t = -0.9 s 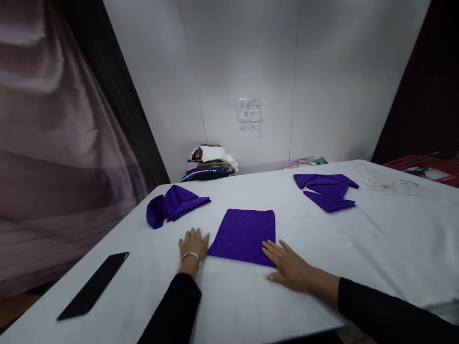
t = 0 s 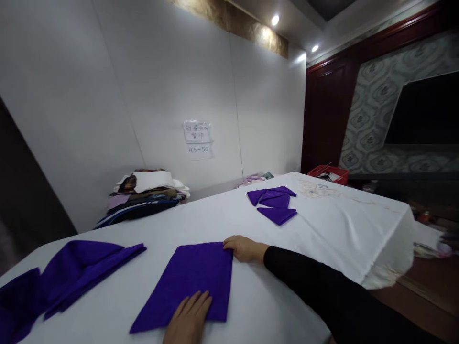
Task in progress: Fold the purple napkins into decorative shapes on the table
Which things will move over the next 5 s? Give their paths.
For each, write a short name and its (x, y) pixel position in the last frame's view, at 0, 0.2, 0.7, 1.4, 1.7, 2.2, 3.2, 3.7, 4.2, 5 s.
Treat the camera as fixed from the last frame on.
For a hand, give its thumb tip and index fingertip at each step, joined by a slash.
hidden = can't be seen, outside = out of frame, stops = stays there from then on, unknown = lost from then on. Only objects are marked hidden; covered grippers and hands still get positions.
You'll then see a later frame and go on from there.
purple cloth napkin: (193, 280) (190, 273) (194, 272) (197, 272) (197, 272) (196, 289) (206, 293) (207, 293) (206, 290) (208, 284)
left hand: (192, 323)/(212, 299) (164, 319)/(179, 297) (193, 320)/(202, 301) (187, 326)/(209, 296) (185, 319)/(205, 298) (177, 325)/(190, 304) (185, 299)/(174, 284) (185, 298)/(175, 283) (185, 297)/(176, 281) (162, 329)/(163, 315)
right hand: (234, 251)/(222, 251) (237, 258)/(227, 257) (241, 272)/(233, 271) (239, 297)/(232, 294) (237, 294)/(230, 295) (219, 304)/(210, 291) (168, 295)/(165, 275) (178, 263)/(177, 250) (216, 252)/(216, 250) (233, 256)/(231, 249)

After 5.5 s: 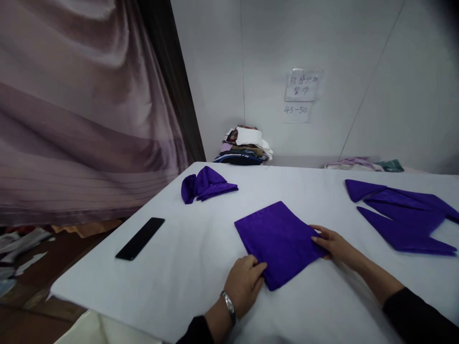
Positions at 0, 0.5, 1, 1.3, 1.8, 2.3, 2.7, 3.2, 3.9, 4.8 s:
purple cloth napkin: (279, 242) (278, 244) (284, 243) (286, 247) (279, 240) (268, 236) (266, 235) (266, 234) (265, 235) (270, 226)
left hand: (260, 278)/(269, 267) (257, 285)/(266, 275) (251, 273)/(256, 276) (263, 292)/(266, 274) (267, 284)/(272, 280) (257, 278)/(259, 277) (248, 275)/(251, 275) (242, 274)/(247, 275) (240, 269)/(246, 269) (271, 242)/(264, 226)
right hand: (310, 236)/(306, 227) (313, 236)/(309, 227) (318, 249)/(309, 234) (326, 269)/(315, 262) (321, 249)/(306, 246) (267, 215)/(265, 215) (264, 216)/(262, 214) (263, 215)/(262, 211) (262, 216)/(261, 209) (263, 217)/(261, 205)

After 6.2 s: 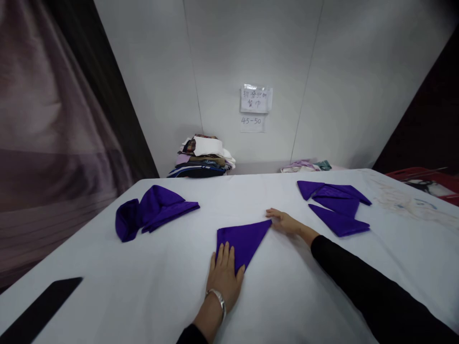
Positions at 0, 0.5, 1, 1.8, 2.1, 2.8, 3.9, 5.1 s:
purple cloth napkin: (240, 242) (240, 242) (241, 242) (238, 253) (235, 260) (233, 261) (238, 252) (237, 252)
right hand: (271, 226)/(266, 218) (271, 227)/(268, 224) (273, 221)/(272, 222) (232, 255)/(225, 236) (232, 256)/(225, 237) (231, 256)/(225, 237) (232, 252)/(224, 236) (236, 251)/(230, 234)

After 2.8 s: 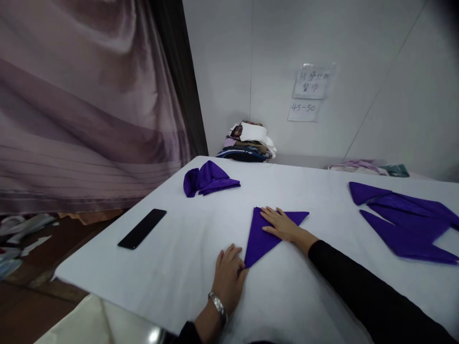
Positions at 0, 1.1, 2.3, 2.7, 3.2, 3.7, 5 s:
left hand: (241, 270)/(245, 270) (276, 232)/(262, 214) (276, 233)/(262, 215) (268, 229)/(256, 214) (269, 226)/(264, 212) (252, 217)/(245, 208) (271, 226)/(263, 212)

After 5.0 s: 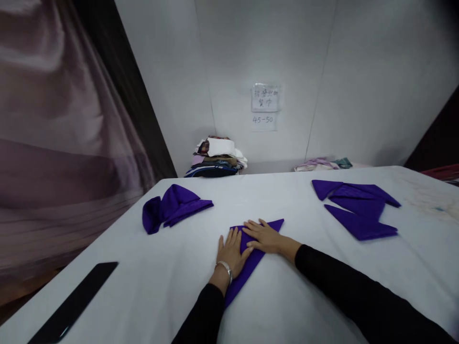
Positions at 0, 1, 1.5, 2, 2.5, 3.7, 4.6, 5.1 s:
purple cloth napkin: (247, 248) (247, 251) (252, 255) (252, 257) (251, 255) (252, 243) (251, 239) (251, 239)
left hand: (251, 247)/(241, 231) (241, 242)/(240, 234) (236, 250)/(238, 241) (236, 250)/(237, 241) (236, 250)/(237, 241) (238, 251)/(236, 239) (231, 242)/(231, 233) (228, 242)/(228, 234)
right hand: (249, 245)/(242, 228) (265, 279)/(252, 257) (264, 328)/(244, 288) (271, 318)/(249, 299) (259, 300)/(247, 298) (261, 224)/(260, 219) (260, 218)/(259, 210) (260, 218)/(260, 213)

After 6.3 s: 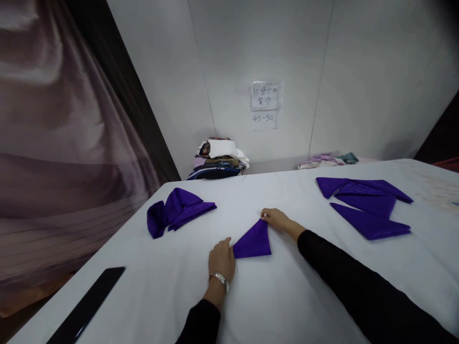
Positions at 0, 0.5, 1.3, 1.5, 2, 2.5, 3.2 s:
left hand: (229, 248)/(231, 239) (230, 248)/(233, 241) (237, 245)/(241, 234) (264, 245)/(256, 229) (267, 248)/(257, 230) (267, 249)/(257, 228) (243, 269)/(230, 248)
right hand: (263, 218)/(262, 218) (262, 217)/(263, 219) (259, 219)/(262, 218) (259, 218)/(263, 218) (262, 209)/(263, 214) (253, 237)/(250, 223) (253, 241)/(250, 225)

